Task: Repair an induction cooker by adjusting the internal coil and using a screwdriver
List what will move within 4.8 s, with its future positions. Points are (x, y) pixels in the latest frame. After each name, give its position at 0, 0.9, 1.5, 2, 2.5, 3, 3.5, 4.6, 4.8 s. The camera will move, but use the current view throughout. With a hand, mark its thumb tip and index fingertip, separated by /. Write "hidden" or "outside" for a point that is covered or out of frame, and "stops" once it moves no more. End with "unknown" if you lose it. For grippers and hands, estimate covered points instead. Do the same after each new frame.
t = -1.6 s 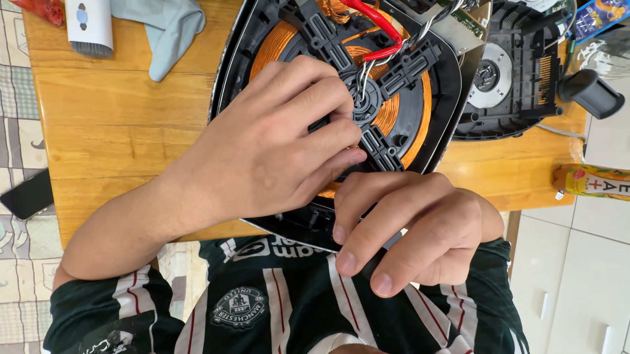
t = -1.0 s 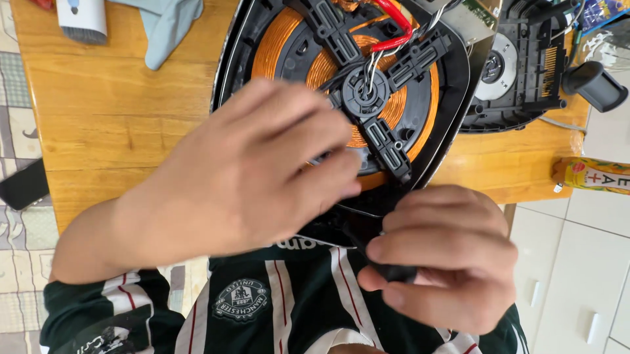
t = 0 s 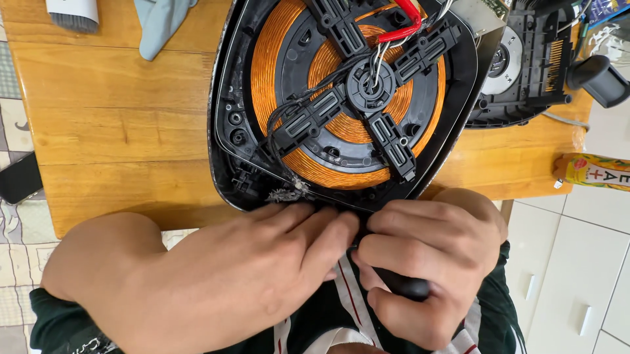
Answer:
black-handled screwdriver: (394, 278) (391, 302) (410, 300) (411, 303) (393, 277) (386, 264) stops
left hand: (305, 261)/(347, 216) (342, 235)/(375, 208) (349, 228)/(372, 203) (351, 225)/(370, 203) (352, 237)/(369, 206) (352, 228)/(364, 209) (353, 227)/(361, 210) (357, 236)/(368, 209) (355, 234)/(369, 206)
right hand: (374, 268)/(364, 251) (375, 298)/(367, 263) (397, 283)/(380, 271) (396, 293)/(401, 312) (372, 279)/(399, 310) (401, 296)/(391, 283) (406, 303)/(408, 316) (409, 295)/(374, 274) (405, 291)/(379, 281)

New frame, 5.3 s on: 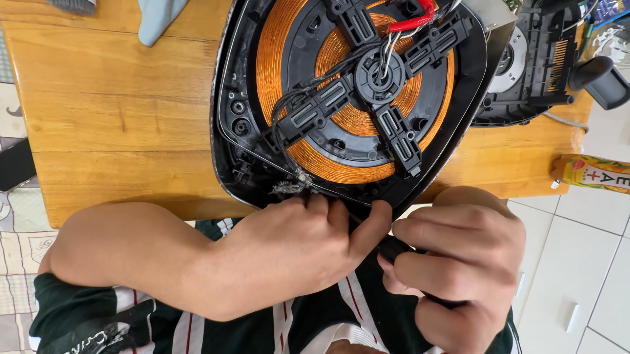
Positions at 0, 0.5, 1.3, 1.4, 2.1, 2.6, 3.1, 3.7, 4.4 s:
opened induction cooker with copper coil: (354, 89) (355, 102) (348, 97) (336, 94) (350, 118) (348, 119) (349, 118) (353, 116) (372, 110)
black-handled screwdriver: (397, 252) (391, 246) (451, 254) (460, 252) (377, 255) (375, 257) (376, 252) (372, 258) (361, 263)
left hand: (354, 232)/(369, 207) (287, 239)/(298, 235) (285, 227)/(287, 235) (286, 220)/(287, 229) (302, 190)/(296, 212) (303, 194)/(295, 213) (303, 192)/(296, 213) (309, 185)/(302, 203) (279, 194)/(304, 190)
right hand: (395, 259)/(395, 266) (386, 257)/(442, 307) (467, 297)/(510, 282) (481, 288)/(520, 278) (343, 263)/(357, 258) (348, 272)/(356, 275) (357, 271)/(361, 270) (342, 266)/(359, 277) (335, 314)/(353, 292)

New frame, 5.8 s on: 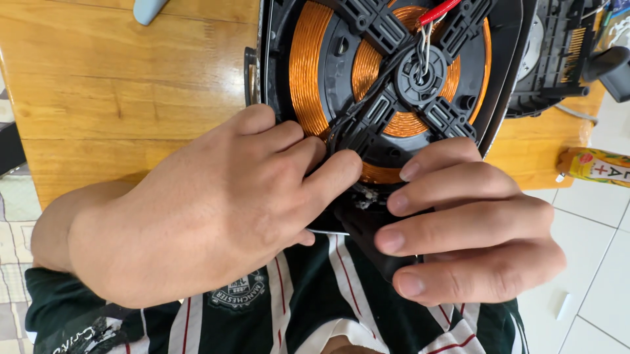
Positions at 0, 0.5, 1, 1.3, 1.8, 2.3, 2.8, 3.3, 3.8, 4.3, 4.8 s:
black-handled screwdriver: (368, 240) (375, 241) (359, 225) (371, 238) (356, 217) (374, 238) (356, 221) (373, 237) (357, 223) (375, 238) (359, 221)
right hand: (409, 283)/(405, 280) (384, 291)/(407, 285) (405, 273)/(396, 281) (369, 273)/(400, 281) (402, 279)/(387, 281) (365, 270)/(401, 284) (404, 273)/(392, 282) (363, 265)/(404, 286) (418, 277)/(408, 282) (385, 266)/(414, 278) (418, 277)/(408, 277)

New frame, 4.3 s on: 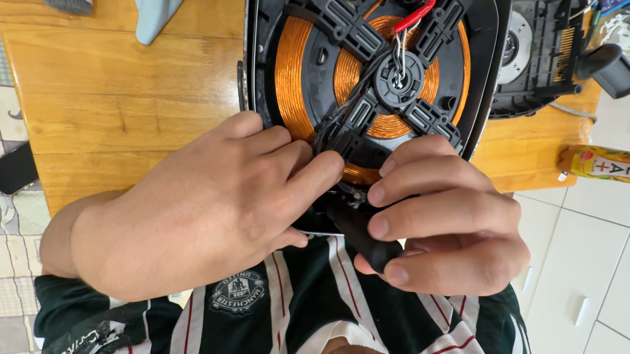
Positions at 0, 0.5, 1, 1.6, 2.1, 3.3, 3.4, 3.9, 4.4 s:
black-handled screwdriver: (360, 234) (344, 218) (356, 230) (361, 231) (360, 230) (348, 223) (346, 221) (365, 232) (350, 222)
left hand: (304, 243)/(309, 185) (305, 241)/(311, 182) (303, 242)/(309, 182) (319, 199)/(282, 196) (276, 167)/(266, 196) (292, 172)/(270, 199) stops
right hand: (371, 260)/(397, 271) (401, 270)/(392, 270) (389, 258)/(395, 270) (358, 265)/(395, 276) (361, 264)/(393, 273) (402, 260)/(397, 275) (412, 264)/(397, 274) (379, 269)/(402, 276) (407, 259)/(399, 270)

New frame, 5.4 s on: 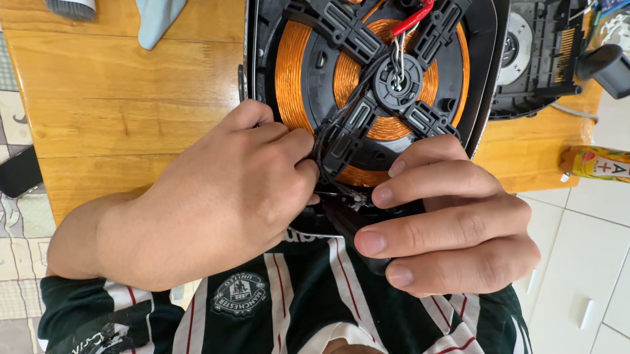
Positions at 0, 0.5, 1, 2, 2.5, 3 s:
black-handled screwdriver: (349, 225) (364, 234) (352, 230) (346, 220) (373, 259) (358, 220)
left hand: (291, 176)/(274, 200) (297, 176)/(276, 199) (292, 176)/(274, 200) (286, 181)/(277, 201) (362, 288)/(355, 232) (374, 218)/(413, 280)
right hand: (413, 271)/(400, 276) (375, 273)/(404, 272) (399, 278)/(405, 270) (405, 285)/(403, 270) (405, 264)/(398, 267) outside

